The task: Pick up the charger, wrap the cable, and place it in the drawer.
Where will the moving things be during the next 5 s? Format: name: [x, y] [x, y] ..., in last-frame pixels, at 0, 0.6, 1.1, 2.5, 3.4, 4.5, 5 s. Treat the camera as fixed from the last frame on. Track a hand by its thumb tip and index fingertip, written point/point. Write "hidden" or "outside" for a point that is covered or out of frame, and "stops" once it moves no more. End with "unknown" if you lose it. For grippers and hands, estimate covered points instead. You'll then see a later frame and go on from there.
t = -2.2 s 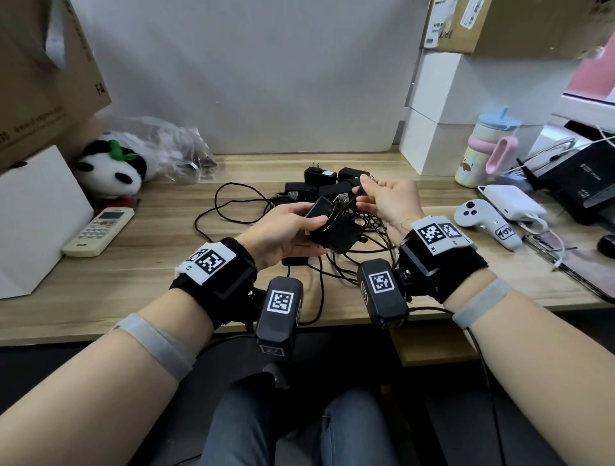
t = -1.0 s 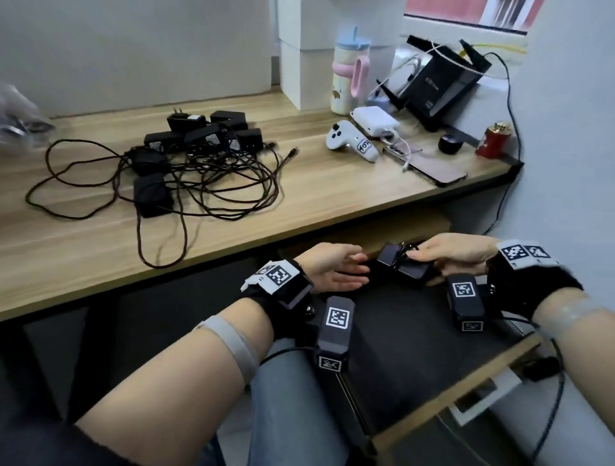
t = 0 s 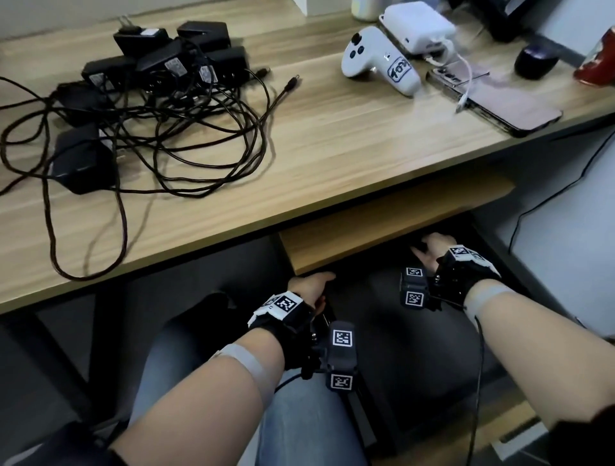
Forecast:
black charger with cable: [85, 160] [85, 160] [85, 160] [23, 131] outside outside outside
left hand: [338, 273]/[324, 282] [342, 280]/[329, 295] [344, 215]/[354, 233] [28, 112]/[39, 128] outside outside outside
right hand: [427, 234]/[425, 238] [447, 254]/[448, 254] [473, 159]/[453, 157] [85, 122]/[95, 111] outside unknown

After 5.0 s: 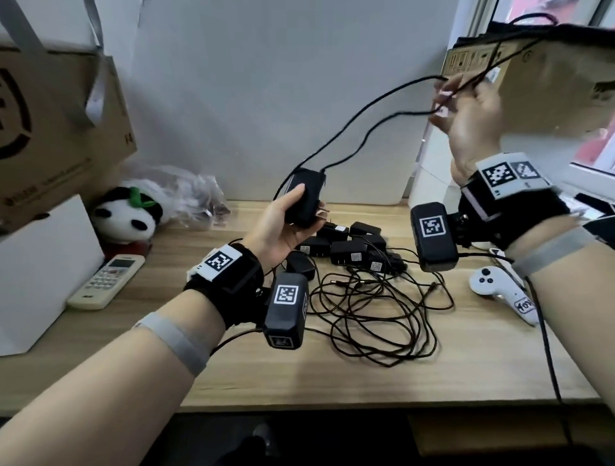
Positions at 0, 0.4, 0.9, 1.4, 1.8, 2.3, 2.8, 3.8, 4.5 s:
black charger with cable: [305, 196] [314, 224] [320, 176] [301, 173] [309, 168] [315, 171] [322, 183] [323, 186] [291, 150]
left hand: [302, 185]/[317, 195] [314, 216]/[314, 223] [316, 173]/[319, 181] [296, 173]/[302, 180] [303, 172]/[303, 171] [310, 173]/[316, 178] [319, 191]/[318, 181] [315, 189]/[318, 179] [285, 159]/[286, 155]
right hand: [466, 86]/[449, 86] [400, 223]/[404, 223] [353, 182]/[344, 192] [314, 216]/[315, 227] [315, 210]/[306, 222] [313, 215]/[321, 229] [327, 198]/[328, 210] [328, 187]/[328, 198] [312, 236]/[305, 247]

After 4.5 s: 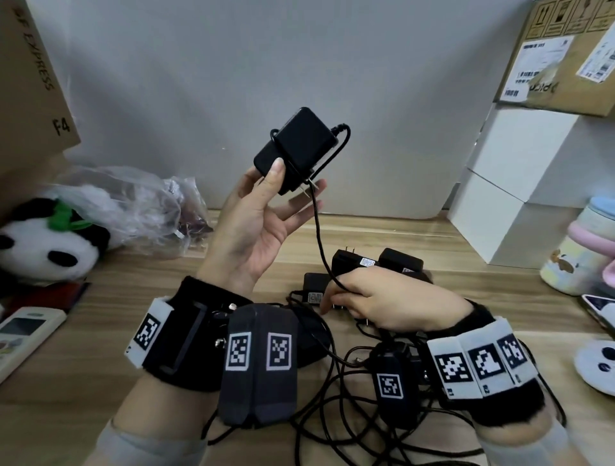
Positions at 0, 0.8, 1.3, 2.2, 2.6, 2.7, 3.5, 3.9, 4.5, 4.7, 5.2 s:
black charger with cable: [296, 149] [371, 249] [343, 190] [352, 199] [372, 244] [373, 228] [327, 198] [357, 211] [323, 180] [308, 191] [313, 197]
left hand: [285, 164]/[288, 155] [350, 239]/[362, 224] [330, 195]/[324, 189] [337, 205]/[328, 196] [353, 238]/[357, 219] [359, 233]/[361, 209] [315, 202]/[303, 183] [343, 222]/[351, 211] [316, 193]/[311, 184] [304, 201]/[290, 195] [308, 205]/[325, 211]
right hand: [328, 293]/[317, 311] [424, 182]/[412, 206] [346, 249]/[326, 253] [356, 249]/[349, 271] [395, 196]/[397, 223] [398, 187]/[400, 216] [368, 218]/[363, 239] [417, 179]/[405, 203] [344, 240]/[322, 243] [348, 240]/[328, 242] [389, 216]/[382, 219]

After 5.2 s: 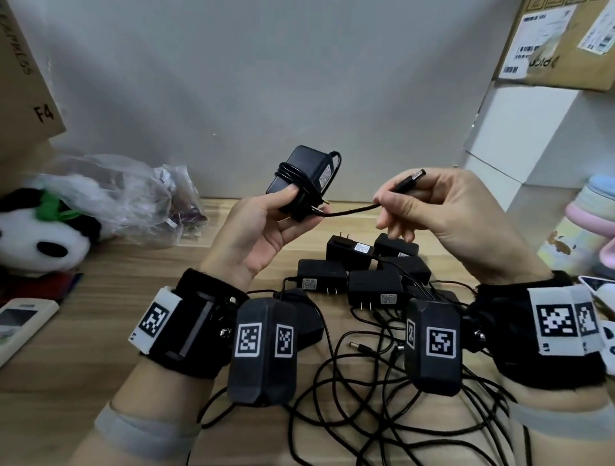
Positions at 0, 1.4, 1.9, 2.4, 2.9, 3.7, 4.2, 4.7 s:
black charger with cable: [303, 180] [333, 197] [334, 198] [334, 198] [331, 203] [334, 213] [328, 212] [328, 222]
left hand: [299, 189]/[316, 194] [331, 202]/[321, 187] [329, 200]/[325, 184] [329, 202]/[329, 185] [329, 208]/[328, 191] [331, 225]/[328, 198] [324, 224]/[324, 197] [321, 227]/[326, 201]
right hand: [379, 196]/[373, 200] [355, 201]/[354, 198] [355, 200]/[352, 200] [348, 197]/[346, 199] [340, 201]/[340, 204] [350, 218]/[342, 217] [341, 213]/[344, 217] [338, 222]/[330, 198]

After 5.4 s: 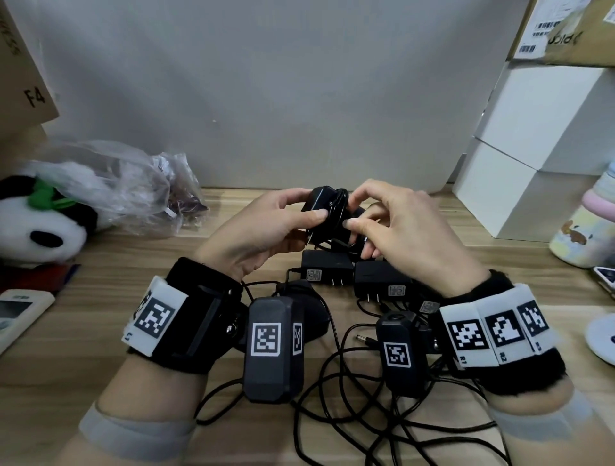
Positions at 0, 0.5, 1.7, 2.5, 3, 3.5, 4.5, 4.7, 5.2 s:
black charger with cable: [330, 213] [336, 209] [358, 232] [459, 294] outside outside hidden hidden hidden
left hand: [328, 212]/[334, 195] [338, 207]/[337, 186] [352, 225]/[349, 211] [440, 278]/[437, 267] outside outside outside outside outside
right hand: [345, 220]/[347, 213] [346, 209]/[355, 214] [358, 206]/[367, 204] [496, 210]/[501, 230] outside outside outside outside outside

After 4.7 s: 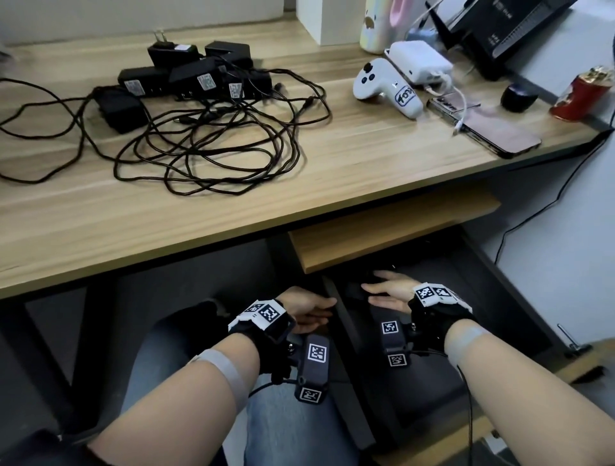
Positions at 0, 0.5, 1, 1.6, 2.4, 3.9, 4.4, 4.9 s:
black charger with cable: [122, 110] [122, 110] [122, 110] [122, 110] [134, 107] outside outside outside
left hand: [338, 301]/[332, 305] [345, 290]/[348, 304] [230, 85]/[242, 107] [76, 94]/[87, 81] [101, 95]/[100, 92] outside outside outside
right hand: [363, 288]/[370, 275] [394, 261]/[390, 276] [315, 102]/[308, 122] [148, 75]/[145, 82] [106, 89]/[131, 105] [166, 43]/[166, 67] outside outside

